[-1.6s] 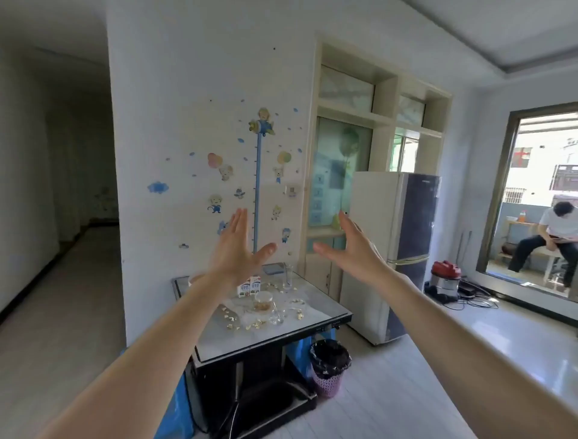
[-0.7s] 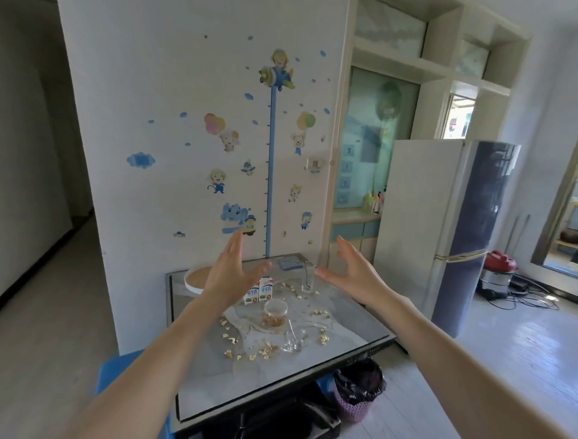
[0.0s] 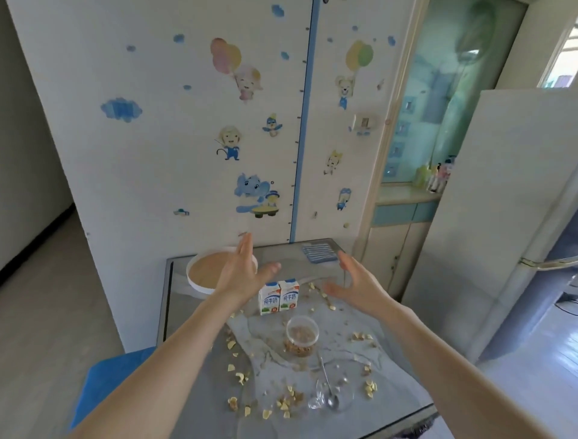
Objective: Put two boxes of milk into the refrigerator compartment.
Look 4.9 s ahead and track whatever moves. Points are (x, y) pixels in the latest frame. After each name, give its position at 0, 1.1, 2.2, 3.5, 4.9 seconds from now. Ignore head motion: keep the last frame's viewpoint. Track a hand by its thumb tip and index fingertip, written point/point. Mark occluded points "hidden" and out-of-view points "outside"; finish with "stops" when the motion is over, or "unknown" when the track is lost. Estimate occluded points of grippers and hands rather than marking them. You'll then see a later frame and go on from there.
white and blue milk carton: (269, 299) (269, 298) (287, 231) (551, 223) outside
white and blue milk carton: (289, 295) (289, 294) (315, 227) outside outside
left hand: (280, 262)/(250, 229) (276, 300)/(263, 289) (288, 224)/(286, 214) (573, 213)/(564, 199) outside
right hand: (318, 284)/(338, 248) (291, 297)/(293, 284) (317, 224)/(316, 216) outside outside

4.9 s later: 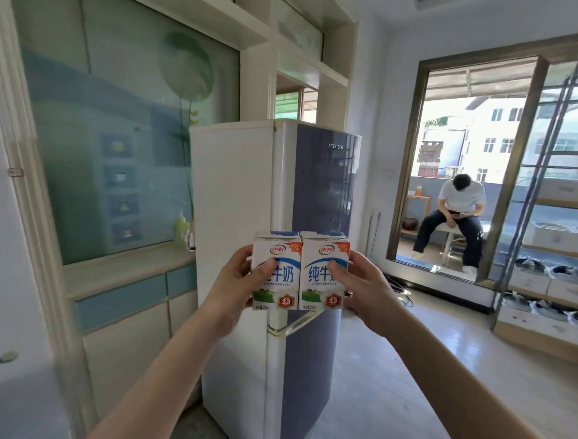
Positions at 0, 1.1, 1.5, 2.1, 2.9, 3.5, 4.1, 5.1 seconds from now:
white and blue milk carton: (276, 272) (256, 229) (248, 226) (258, 222) (267, 224) (271, 226) (273, 235) (276, 260)
white and blue milk carton: (324, 272) (285, 227) (272, 225) (265, 211) (264, 199) (263, 202) (265, 211) (267, 239)
purple and white upper refrigerator door: (321, 217) (321, 217) (321, 217) (321, 217) (321, 217) (321, 217) (321, 217) (294, 231)
left hand: (274, 262)/(270, 247) (257, 224)/(252, 218) (251, 217)/(244, 213) (261, 213)/(257, 211) (270, 216)/(258, 206) (280, 218)/(260, 208) (283, 227)/(258, 219) (284, 248)/(259, 249)
right hand: (328, 266)/(326, 252) (288, 222)/(287, 215) (275, 221)/(271, 213) (267, 206)/(266, 194) (284, 195)/(261, 194) (282, 199)/(258, 199) (296, 211)/(286, 211) (301, 315)/(293, 324)

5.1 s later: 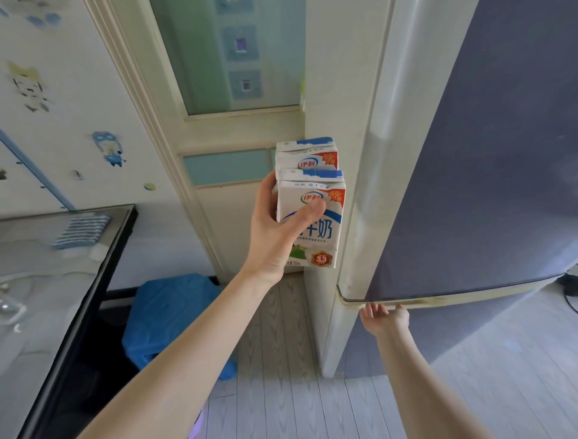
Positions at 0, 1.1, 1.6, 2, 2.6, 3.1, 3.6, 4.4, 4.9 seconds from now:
white and blue milk carton: (310, 220) (270, 244) (292, 330) (305, 395) (410, 334) (497, 165) (510, 111) (510, 92) (467, 71)
white and blue milk carton: (307, 158) (260, 179) (285, 248) (303, 310) (446, 195) (569, 80) outside outside (526, 62)
purple and white upper refrigerator door: (479, 136) (490, 158) outside outside outside stops
left hand: (329, 204)/(299, 174) (289, 234)/(263, 190) (309, 324)/(287, 247) (330, 416)/(300, 270) (473, 322)/(426, 217) (549, 122)/(511, 97) (573, 67)/(520, 50) (542, 64)/(518, 49) (483, 47)/(464, 40)
right hand: (394, 300)/(376, 300) (405, 312)/(388, 314) (448, 426)/(415, 402) outside (468, 199)/(411, 182) outside/(514, 71) outside outside (550, 44)/(519, 51)

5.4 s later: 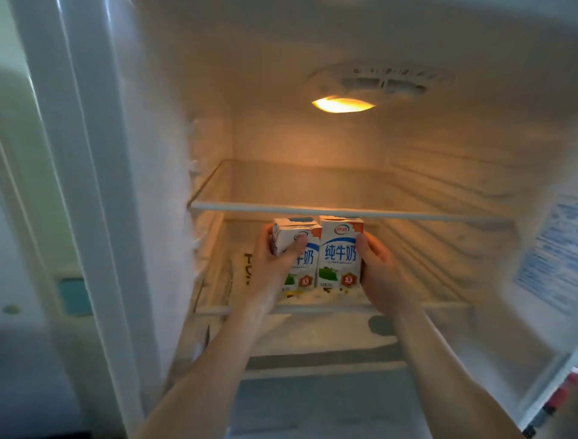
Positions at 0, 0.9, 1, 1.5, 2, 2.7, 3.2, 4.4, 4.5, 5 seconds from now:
white and blue milk carton: (297, 254) (302, 250) (304, 246) (303, 230) (301, 229) (306, 236) stops
white and blue milk carton: (340, 253) (341, 250) (341, 246) (334, 231) (333, 229) (337, 235) stops
left hand: (307, 235)/(296, 226) (306, 255)/(295, 224) (308, 249)/(298, 222) (304, 236)/(297, 217) (302, 236)/(295, 223) (312, 257)/(283, 222) (313, 308)/(280, 252) outside outside outside
right hand: (357, 232)/(338, 230) (336, 255)/(335, 233) (337, 249)/(335, 229) (333, 237)/(329, 225) (330, 239)/(328, 225) (339, 252)/(360, 224) (360, 299)/(385, 260) outside outside unknown

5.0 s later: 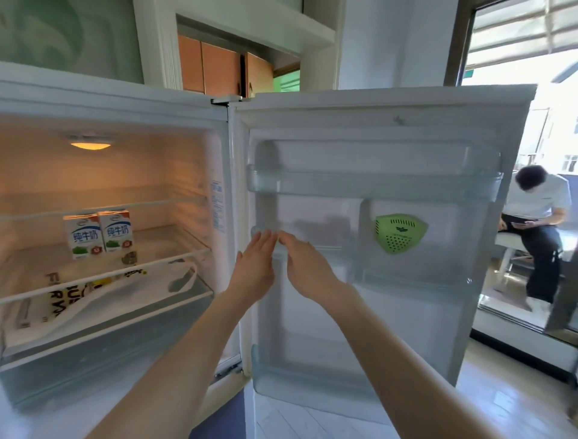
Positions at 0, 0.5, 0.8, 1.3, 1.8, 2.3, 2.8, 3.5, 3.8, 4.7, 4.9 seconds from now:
purple and white upper refrigerator door: (366, 249) (366, 249) (366, 249) (347, 273) (356, 302) (358, 328) (200, 371) (37, 310) (56, 277) (96, 243) (98, 247)
left hand: (264, 256)/(273, 230) (273, 252)/(265, 236) (271, 253)/(263, 238) (261, 254)/(248, 236) (546, 366)/(492, 361) (376, 371)/(343, 390) (50, 424)/outside outside outside outside outside
right hand: (292, 251)/(277, 228) (383, 269)/(373, 253) (444, 297)/(435, 280) (483, 335)/(505, 302) (512, 417)/(466, 360) outside/(534, 369) outside/(205, 424) outside (9, 319)/(36, 273) (41, 288)/(31, 255) (43, 290)/(33, 257)

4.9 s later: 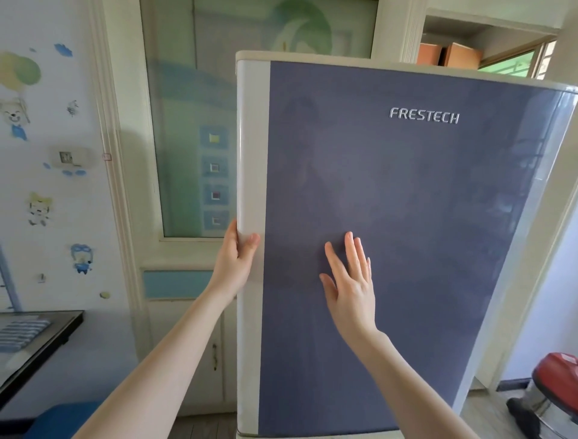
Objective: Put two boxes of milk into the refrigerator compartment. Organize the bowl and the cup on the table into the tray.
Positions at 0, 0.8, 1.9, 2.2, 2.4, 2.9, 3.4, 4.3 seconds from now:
purple and white upper refrigerator door: (384, 249) (327, 250) hidden hidden hidden hidden hidden hidden
left hand: (256, 233)/(251, 217) (67, 408)/(18, 361) unknown
right hand: (328, 273)/(329, 244) (136, 375)/(164, 314) outside outside outside outside outside outside

